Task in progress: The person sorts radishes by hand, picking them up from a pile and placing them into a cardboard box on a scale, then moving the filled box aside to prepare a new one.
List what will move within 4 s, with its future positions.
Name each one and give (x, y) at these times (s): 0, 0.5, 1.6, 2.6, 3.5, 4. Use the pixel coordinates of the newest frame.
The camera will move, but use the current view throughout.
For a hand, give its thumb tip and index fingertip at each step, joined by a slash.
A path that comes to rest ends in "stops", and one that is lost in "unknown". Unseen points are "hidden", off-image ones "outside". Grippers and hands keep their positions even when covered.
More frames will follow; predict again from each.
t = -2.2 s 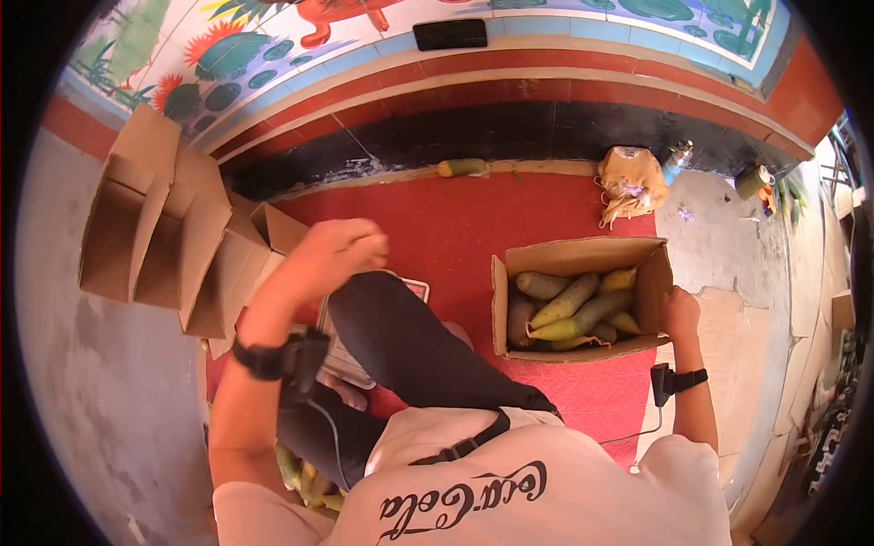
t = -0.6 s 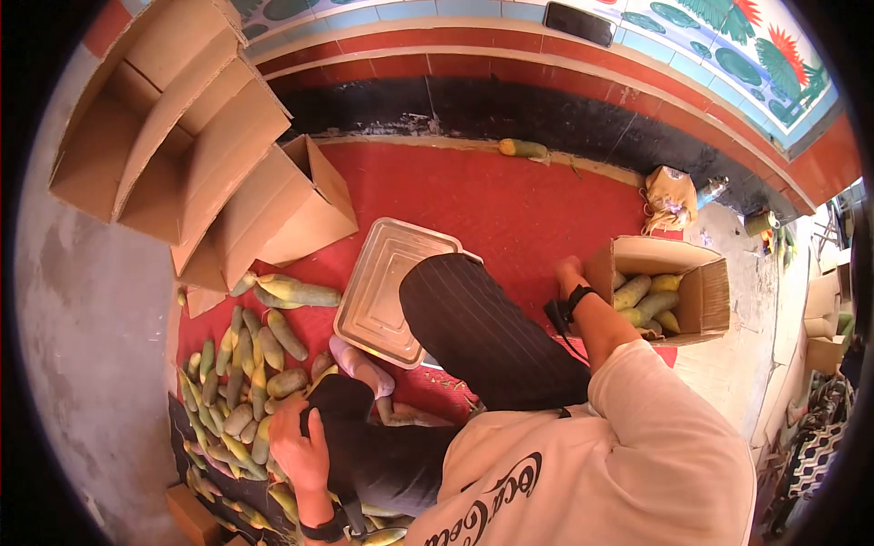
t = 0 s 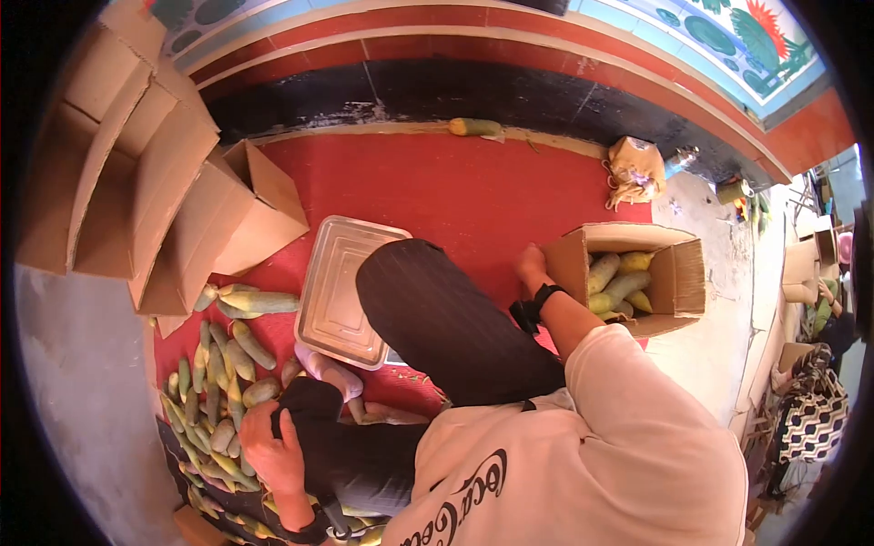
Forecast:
cardboard box filled with radishes: (628, 280) (666, 298) hidden hidden hidden hidden
open brown cardboard box: (79, 150) (79, 150) (79, 150) (87, 118) outside (372, 176)
left hand: (283, 413)/(274, 409) (283, 400)/(275, 392) (281, 433)/(269, 431) (268, 445)/(259, 446) (274, 437)/(267, 443) (273, 438)/(265, 441)
right hand: (520, 253)/(524, 251) (584, 265)/(589, 262) (354, 101)/(359, 97) (168, 2)/outside outside (523, 5)/outside

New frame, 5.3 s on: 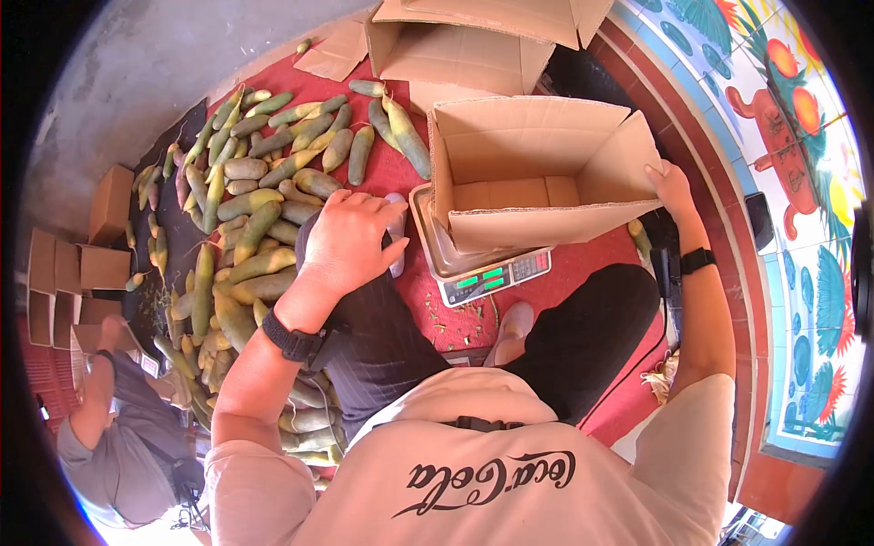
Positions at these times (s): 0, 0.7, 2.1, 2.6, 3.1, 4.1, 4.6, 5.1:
open brown cardboard box: (539, 171) (521, 173) stops
long green radish with a yellow tip: hidden hidden hidden hidden (291, 396) (304, 394) (317, 390) (308, 364)
left hand: (398, 242)/(399, 206) (399, 242)/(401, 208) (399, 235)/(391, 216) (400, 231)/(392, 210) (236, 306)/(226, 296) (292, 383)/(271, 387) (318, 367)/(290, 383) (293, 347)/(274, 361)
right hand: (646, 168)/(650, 163) (621, 156)/(624, 150) (553, 228)/(560, 221) (561, 229)/(553, 201) (632, 249)/(631, 235) (636, 254)/(635, 247) (641, 259)/(641, 253) (639, 258)/(639, 253)

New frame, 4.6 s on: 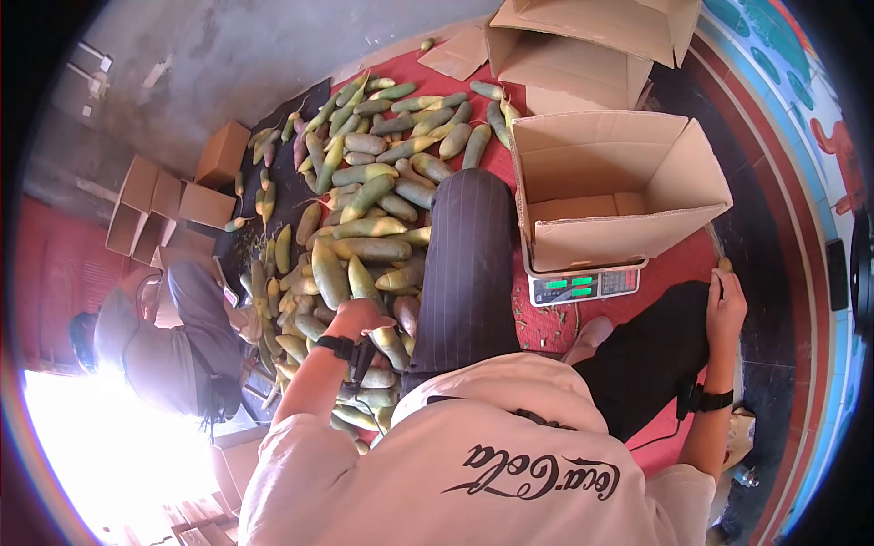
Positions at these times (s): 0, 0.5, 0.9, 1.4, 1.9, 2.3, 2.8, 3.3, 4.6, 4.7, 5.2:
long green radish with a yellow tip: (388, 343) (388, 315) (373, 233) (429, 178) (577, 237) (640, 171) (590, 222) (603, 234) stops
long tapered green radish: (365, 287) (365, 287) (365, 287) (365, 287) (365, 287) (365, 287) (365, 287) (365, 287) (363, 284) (363, 285) (364, 266)
left hand: (395, 324)/(365, 333) (378, 297)/(355, 308) (335, 239)/(336, 259) (313, 197)/(344, 225) (476, 195)/(499, 235) (545, 250)/(551, 205) (544, 269)/(557, 225) (545, 272)/(556, 232) (388, 311)/(347, 295) (387, 313)/(347, 295) (385, 300)/(367, 282)
right hand: (717, 277)/(718, 271) (716, 275)/(716, 270) (715, 274)/(715, 269) (695, 256)/(698, 235) (637, 284)/(653, 233) (688, 203)/(695, 165) (623, 217)/(610, 204) (626, 221)/(623, 221) (702, 281)/(702, 275) stops

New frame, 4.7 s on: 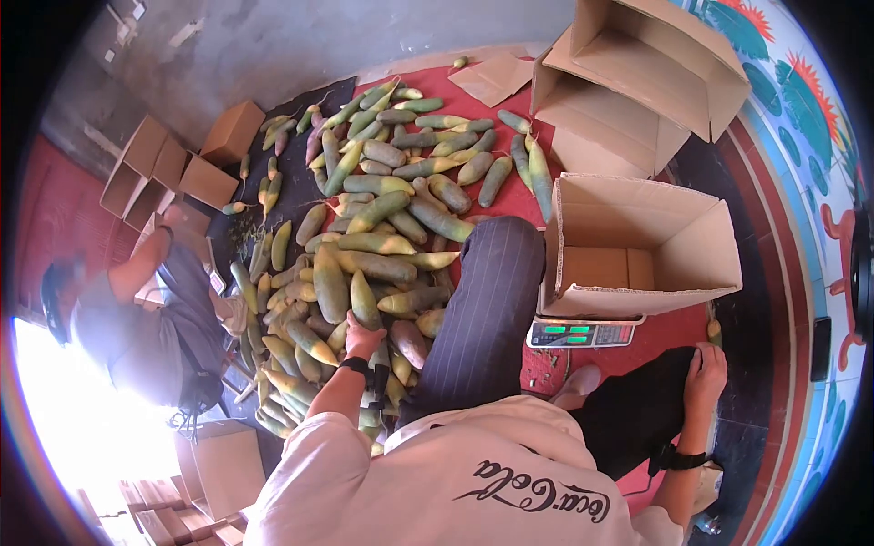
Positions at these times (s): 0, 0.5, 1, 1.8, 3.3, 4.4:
long tapered green radish: (363, 302) (372, 285) (413, 241) (576, 388) (612, 237) (626, 271)
left hand: (385, 334)/(345, 309) (389, 325)/(371, 302) (415, 310)/(385, 245) (507, 395)/(595, 364) (562, 321)/(590, 282) (515, 252)/(524, 212)
right hand: (701, 352)/(702, 347) (698, 348)/(699, 342) (695, 346)/(697, 334) (618, 394)/(635, 364) (626, 249)/(645, 241) (720, 318)/(723, 307)

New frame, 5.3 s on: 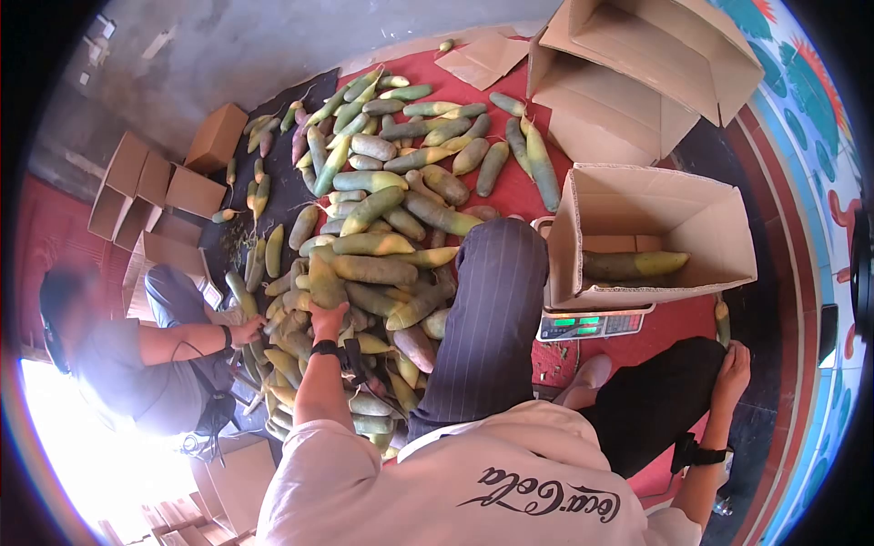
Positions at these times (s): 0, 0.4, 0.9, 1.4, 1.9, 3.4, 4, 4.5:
thick green radish: (325, 283) (340, 305) (401, 248) (604, 399) (663, 320) (628, 273) stops
left hand: (346, 305)/(307, 299) (333, 296)/(343, 300) (362, 288)/(387, 262) (573, 433)/(599, 364) (614, 326)/(618, 265) (578, 335)/(605, 283) (425, 275)/(413, 251) (414, 333)/(393, 309)
right hand: (734, 348)/(732, 342) (732, 346)/(731, 342) (730, 350)/(730, 345) (685, 396)/(668, 349) (734, 353)/(714, 324) (684, 267)/(683, 260) (724, 343)/(725, 336) (722, 341)/(723, 335)

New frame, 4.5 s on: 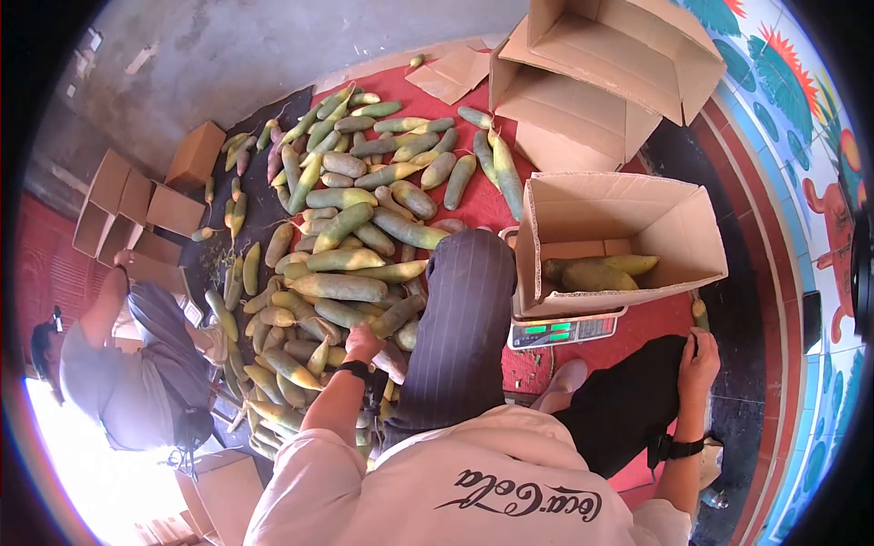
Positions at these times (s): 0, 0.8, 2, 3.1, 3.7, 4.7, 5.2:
slender gray-green radish with a yellow tip: (393, 318) (380, 254) (600, 336) (592, 247) stops
left hand: (386, 346)/(366, 323) (364, 283)/(368, 292) (541, 353)/(549, 311) (538, 345)/(553, 293) (390, 266)/(386, 249) (372, 294)/(371, 283) (350, 295)/(339, 265)
right hand: (694, 337)/(694, 331) (694, 338)/(695, 331) (672, 354)/(665, 326) (663, 248)/(662, 236) (711, 335)/(712, 329) stops

